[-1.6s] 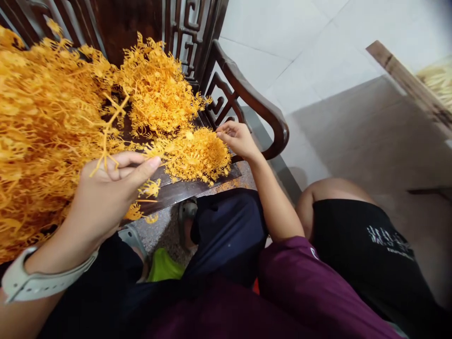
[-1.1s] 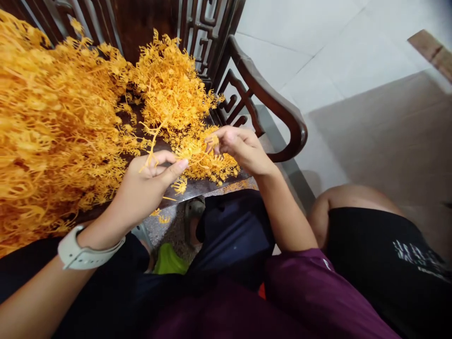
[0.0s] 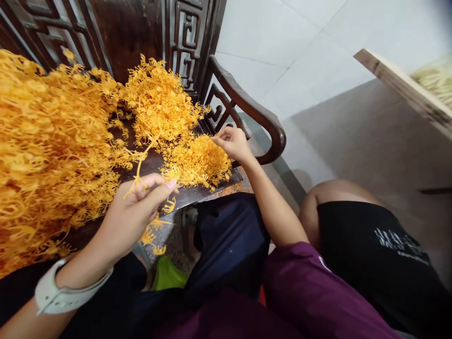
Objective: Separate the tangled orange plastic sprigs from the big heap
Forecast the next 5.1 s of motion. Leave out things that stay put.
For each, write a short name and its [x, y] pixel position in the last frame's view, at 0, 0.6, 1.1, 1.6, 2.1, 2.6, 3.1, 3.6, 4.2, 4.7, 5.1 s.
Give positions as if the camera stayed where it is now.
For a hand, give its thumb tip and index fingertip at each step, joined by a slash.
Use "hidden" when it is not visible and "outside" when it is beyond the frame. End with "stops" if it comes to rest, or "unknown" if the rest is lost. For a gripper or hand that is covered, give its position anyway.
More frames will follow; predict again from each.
branched orange plastic sprig: [147, 184] [156, 182] [149, 178] [152, 175] [164, 183] [164, 177] [162, 182] [174, 195] [163, 184] [166, 181] [149, 175]
left hand: [177, 182]/[174, 199] [182, 177]/[174, 195] [177, 172]/[174, 186] [179, 180]/[156, 191] [193, 189]/[185, 182] [179, 179]/[178, 190] [178, 182]/[177, 199] [183, 197]/[179, 217] [182, 186]/[184, 198] [185, 185]/[182, 197] [161, 175]/[161, 190]
right hand: [211, 140]/[217, 141] [189, 178]/[182, 169] [188, 170]/[189, 156] [184, 174]/[183, 159] [186, 166]/[193, 157] [180, 174]/[190, 162] [180, 163]/[188, 150] [194, 134]/[205, 135] [213, 143]/[214, 144] [186, 177]/[185, 177] [187, 176]/[193, 171]

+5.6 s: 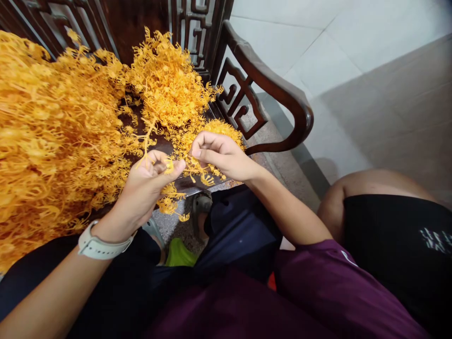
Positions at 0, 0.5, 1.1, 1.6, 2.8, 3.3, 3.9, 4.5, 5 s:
branched orange plastic sprig: [162, 168] [170, 172] [164, 164] [163, 167] [178, 192] [174, 182] [169, 178] [173, 173] [165, 164]
left hand: [191, 165]/[166, 166] [201, 180]/[183, 170] [185, 170]/[178, 164] [185, 172]/[181, 166] [203, 186]/[200, 190] [198, 180]/[193, 176] [191, 179]/[186, 170] [191, 178]/[184, 170] [191, 171]/[176, 156]
right hand: [188, 159]/[196, 156] [182, 161]/[182, 147] [181, 163]/[183, 156] [184, 168]/[185, 157] [229, 124]/[233, 117] [229, 130]/[228, 125] [229, 125]/[230, 122] [183, 176]/[180, 175] [190, 157]/[195, 163]

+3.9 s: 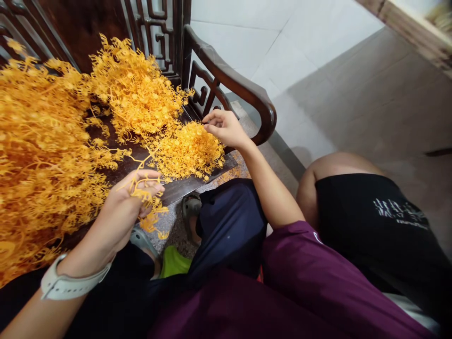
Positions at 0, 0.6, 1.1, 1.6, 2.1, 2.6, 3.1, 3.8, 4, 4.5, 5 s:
branched orange plastic sprig: [145, 188] [146, 184] [135, 176] [143, 179] [145, 192] [127, 176] [126, 175] [121, 174] [122, 173] [115, 171] [113, 174]
left hand: [167, 187]/[163, 178] [167, 186]/[160, 179] [165, 179]/[148, 166] [163, 175]/[164, 174] [169, 195]/[165, 211] [154, 169]/[153, 173] [143, 160]/[142, 166] [135, 159]/[127, 169] [134, 161]/[122, 170] [133, 164]/[117, 173] [137, 169]/[125, 172]
right hand: [204, 128]/[205, 125] [155, 186]/[153, 185] [158, 167]/[167, 171] [157, 168]/[167, 173] [160, 184]/[167, 190] [196, 124]/[198, 124] [201, 131]/[200, 126] [147, 184]/[159, 178] [148, 182]/[159, 179] [147, 180]/[155, 185] [137, 193]/[148, 189]

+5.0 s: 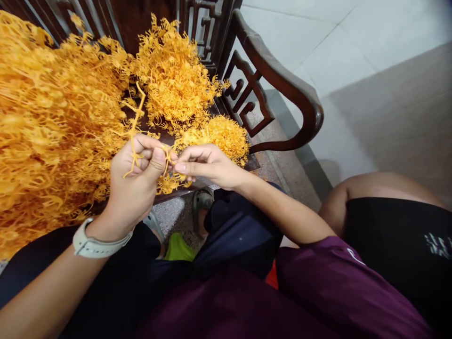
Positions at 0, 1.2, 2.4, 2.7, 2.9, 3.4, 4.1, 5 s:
branched orange plastic sprig: [154, 151] [160, 164] [165, 153] [163, 150] [163, 148] [159, 148] [158, 153] [165, 156]
left hand: [177, 149]/[165, 151] [182, 158]/[167, 156] [181, 154]/[163, 147] [175, 148]/[159, 146] [173, 144]/[159, 144] [175, 152]/[158, 152] [165, 142]/[161, 149] [173, 145]/[168, 154]
right hand: [173, 174]/[179, 173] [179, 158]/[184, 162] [178, 155]/[182, 159] [178, 153]/[183, 157] [174, 172]/[179, 164] [181, 171]/[186, 172] [232, 134]/[231, 130] [228, 131]/[228, 128]

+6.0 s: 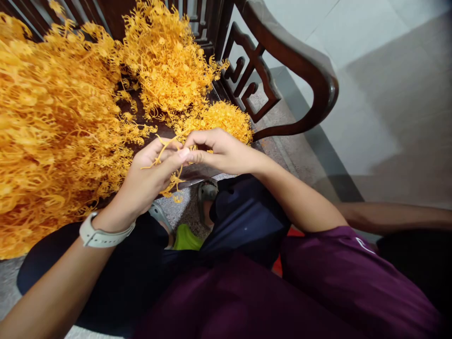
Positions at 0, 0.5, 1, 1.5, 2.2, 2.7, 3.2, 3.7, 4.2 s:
branched orange plastic sprig: [172, 158] [171, 158] [166, 159] [154, 171] [156, 141] [145, 140] [139, 139] [167, 135] [161, 142]
left hand: [190, 150]/[182, 151] [193, 153]/[178, 166] [186, 156]/[173, 169] [180, 164]/[162, 171] [169, 140]/[164, 137] [154, 129]/[151, 121] [130, 108]/[129, 105] [180, 148]/[152, 124] [181, 143]/[172, 146]
right hand: [184, 161]/[188, 161] [186, 169]/[189, 168] [185, 165]/[188, 165] [208, 178]/[208, 178] [229, 112]/[236, 116] [206, 121]/[207, 123] [155, 161]/[165, 165] [171, 121]/[175, 132] [178, 142]/[185, 122]

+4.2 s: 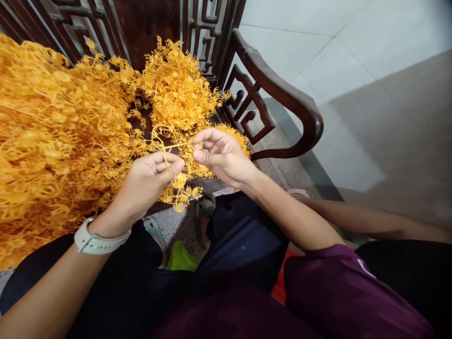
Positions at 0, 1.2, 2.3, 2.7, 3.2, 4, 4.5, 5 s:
branched orange plastic sprig: [173, 160] [158, 177] [157, 170] [156, 169] [160, 169] [173, 188] [150, 168] [150, 168]
small orange plastic floret: hidden hidden hidden hidden [196, 168] [246, 115] [231, 138] hidden
left hand: [191, 162]/[182, 163] [188, 171]/[190, 184] [187, 168]/[186, 166] [186, 172]/[185, 165] [190, 174]/[192, 169] [213, 200]/[203, 218] [180, 159]/[185, 164] [181, 160]/[182, 163]
right hand: [190, 162]/[196, 143] [183, 168]/[192, 163] [236, 137]/[237, 134] [239, 137]/[241, 132] [195, 172]/[201, 165] [241, 108]/[250, 114] [231, 140]/[233, 137] [237, 139]/[240, 140]

